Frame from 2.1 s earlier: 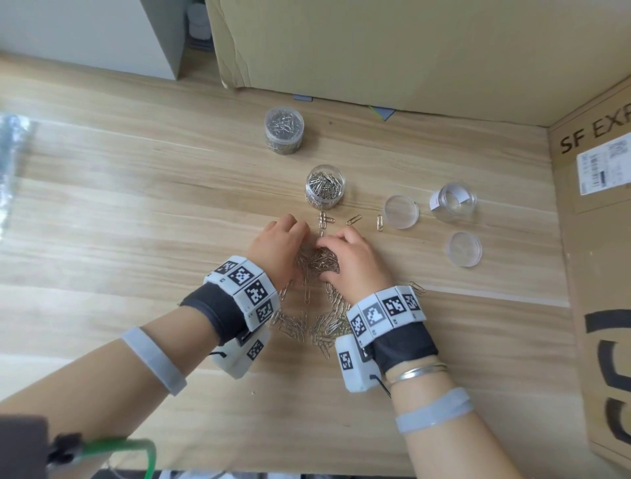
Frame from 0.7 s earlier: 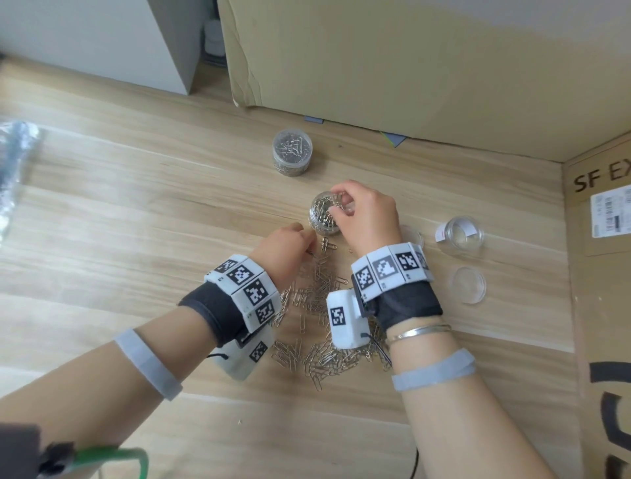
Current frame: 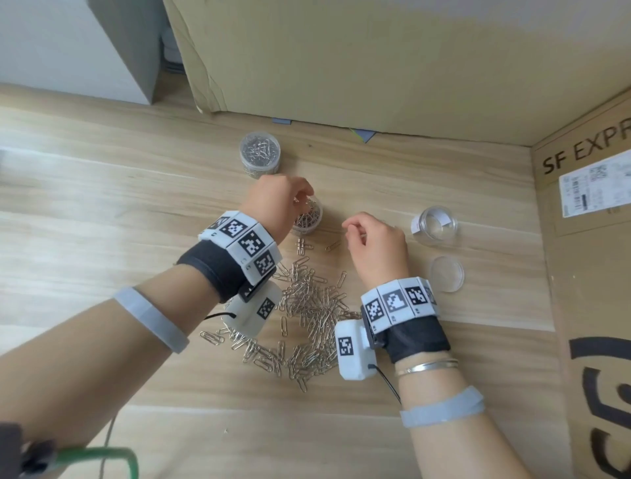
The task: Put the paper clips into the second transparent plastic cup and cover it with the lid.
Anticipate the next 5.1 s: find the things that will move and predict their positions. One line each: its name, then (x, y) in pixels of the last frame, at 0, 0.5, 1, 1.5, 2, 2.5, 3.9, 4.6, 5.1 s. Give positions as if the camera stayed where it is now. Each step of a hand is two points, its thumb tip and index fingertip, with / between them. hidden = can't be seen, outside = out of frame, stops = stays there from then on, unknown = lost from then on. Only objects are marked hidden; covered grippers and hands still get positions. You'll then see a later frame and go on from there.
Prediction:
clear plastic cup: (309, 215) (309, 215) (273, 219) (241, 228) (238, 232) (247, 232) (269, 242) stops
pile of metal paper clips: (304, 206) (302, 321) (288, 311) (264, 325) (300, 305) (298, 315) (293, 314) (275, 238) (288, 312)
left hand: (306, 197)/(311, 188) (289, 232)/(310, 175) (266, 245)/(273, 189) (234, 255)/(237, 198) (233, 260)/(233, 205) (242, 262)/(243, 206) (264, 271)/(265, 223) (264, 269)/(264, 222) (261, 266)/(262, 221)
right hand: (354, 226)/(342, 226) (348, 265)/(329, 246) (319, 273)/(285, 251) (270, 303)/(225, 294) (207, 353)/(198, 330) (294, 278)/(287, 274) (304, 293)/(292, 287) (270, 241)/(263, 235) (295, 260)/(297, 244)

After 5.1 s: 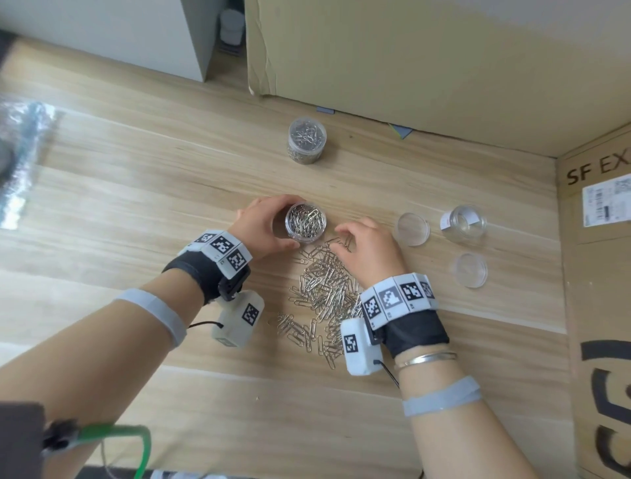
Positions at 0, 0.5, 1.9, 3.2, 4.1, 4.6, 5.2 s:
pile of metal paper clips: (322, 291) (324, 288) (321, 298) (337, 297) (320, 213) (313, 288) (313, 288)
right hand: (333, 243)/(334, 228) (323, 291)/(314, 266) (344, 223)/(340, 218) (347, 307)/(346, 275) (316, 218)/(307, 210) (312, 204)/(304, 194) (328, 221)/(299, 205)

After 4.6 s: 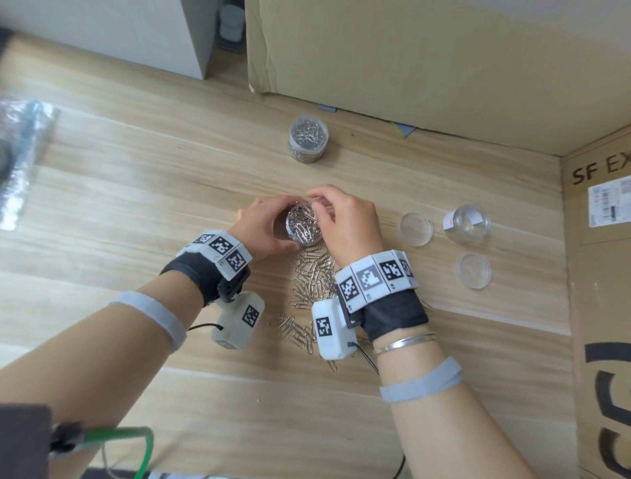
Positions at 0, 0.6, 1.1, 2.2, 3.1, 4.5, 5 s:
clear plastic cup: (304, 225) (305, 225) (306, 225) (323, 218) (352, 210) (356, 206) (363, 178)
clear round lid: (415, 229) (415, 229) (415, 229) (410, 229) (365, 205) (366, 200) (370, 173)
left hand: (301, 247)/(303, 201) (303, 253)/(296, 206) (309, 253)/(303, 204) (328, 243)/(326, 197) (354, 235)/(355, 190) (361, 235)/(360, 191) (348, 206)/(351, 152)
right hand: (313, 204)/(305, 195) (329, 222)/(301, 205) (330, 228)/(300, 218) (416, 242)/(410, 201) (358, 228)/(361, 178) (350, 209)/(375, 191) (354, 180)/(377, 149)

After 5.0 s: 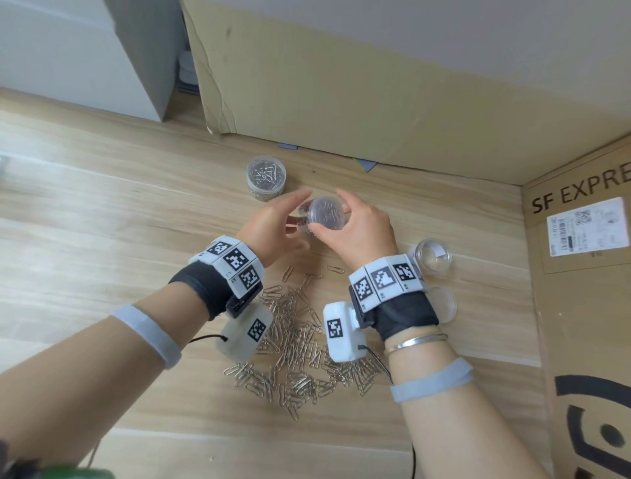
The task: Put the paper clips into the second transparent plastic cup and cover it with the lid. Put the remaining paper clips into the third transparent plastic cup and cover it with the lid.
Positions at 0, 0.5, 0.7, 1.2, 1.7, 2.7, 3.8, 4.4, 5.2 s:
clear plastic cup: (320, 217) (313, 197) stops
clear round lid: (325, 213) (314, 193) stops
clear plastic cup with white label: (432, 258) (432, 258) (432, 258) (416, 251) (365, 259) (367, 264) stops
pile of metal paper clips: (296, 348) (296, 348) (296, 348) (296, 348) (296, 348) (296, 348) (307, 342) (301, 329) (296, 331)
left hand: (307, 246)/(309, 192) (279, 212)/(295, 204) (288, 215)/(300, 215) (306, 238)/(319, 241) (317, 265)/(333, 256) (297, 290)/(308, 286) (293, 361)/(289, 369) (288, 346)/(298, 298) (258, 386)/(321, 312)
right hand: (308, 222)/(333, 189) (303, 208)/(319, 175) (319, 215)/(339, 181) (420, 260)/(411, 226) (355, 268)/(364, 230) (397, 335)/(392, 331) (325, 352)/(311, 359) (298, 366)/(284, 364) (289, 414)/(307, 365)

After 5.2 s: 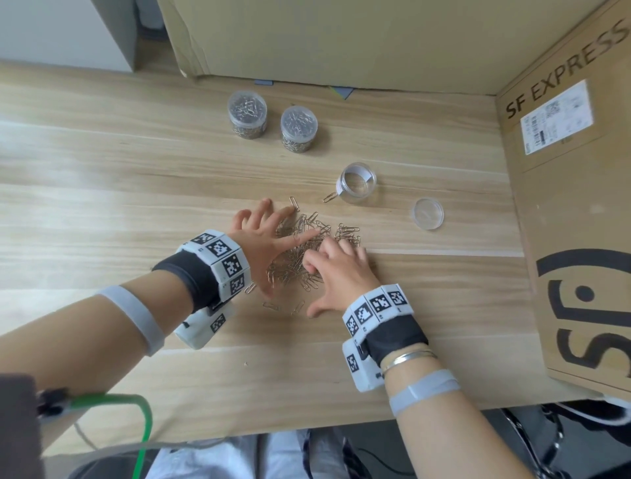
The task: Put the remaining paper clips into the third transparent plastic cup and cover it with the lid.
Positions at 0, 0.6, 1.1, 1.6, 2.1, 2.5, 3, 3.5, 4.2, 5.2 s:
pile of metal paper clips: (301, 255) (295, 252) (300, 252) (313, 251) (313, 253) (315, 255) (304, 249) (317, 231) (341, 187) (360, 174)
left hand: (274, 301)/(320, 228) (268, 293)/(307, 216) (288, 281)/(309, 213) (295, 233)/(300, 199) (294, 217)/(307, 185) (312, 204)/(331, 189) (291, 276)/(307, 210) (304, 233)/(310, 209) (316, 194)/(320, 189) (361, 174)/(365, 164)
right hand: (306, 318)/(315, 276) (286, 291)/(309, 261) (295, 276)/(318, 251) (361, 256)/(357, 284) (355, 234)/(342, 230) (356, 238)/(342, 230) (301, 274)/(314, 213) (323, 237)/(319, 221) (362, 180)/(357, 176) (398, 172)/(388, 178)

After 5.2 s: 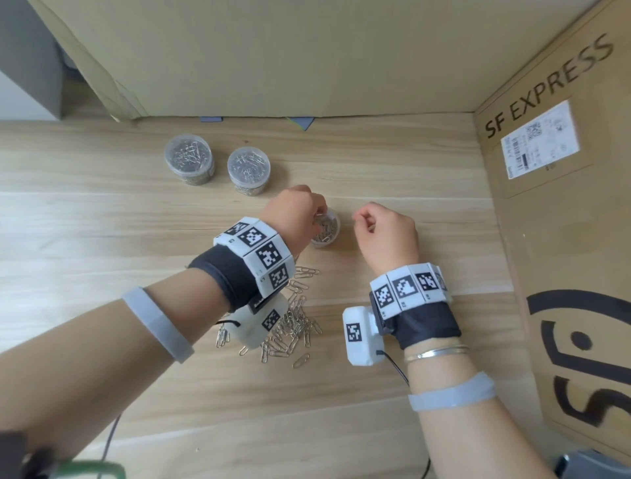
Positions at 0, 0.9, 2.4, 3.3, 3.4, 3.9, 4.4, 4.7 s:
pile of metal paper clips: (319, 219) (280, 305) (280, 278) (319, 221) (319, 220) (321, 218) (283, 310) (283, 310)
left hand: (320, 220)/(325, 206) (265, 227)/(285, 217) (268, 286)/(271, 263) (288, 222)/(292, 219) (288, 220)/(293, 216) (318, 220)/(320, 209) (275, 222)/(287, 207) (272, 245)/(292, 229)
right hand: (362, 216)/(351, 221) (327, 255)/(315, 250) (288, 285)/(277, 269) (320, 225)/(315, 216) (315, 224)/(313, 215) (351, 214)/(341, 214) (335, 246)/(323, 246) (315, 264)/(301, 249)

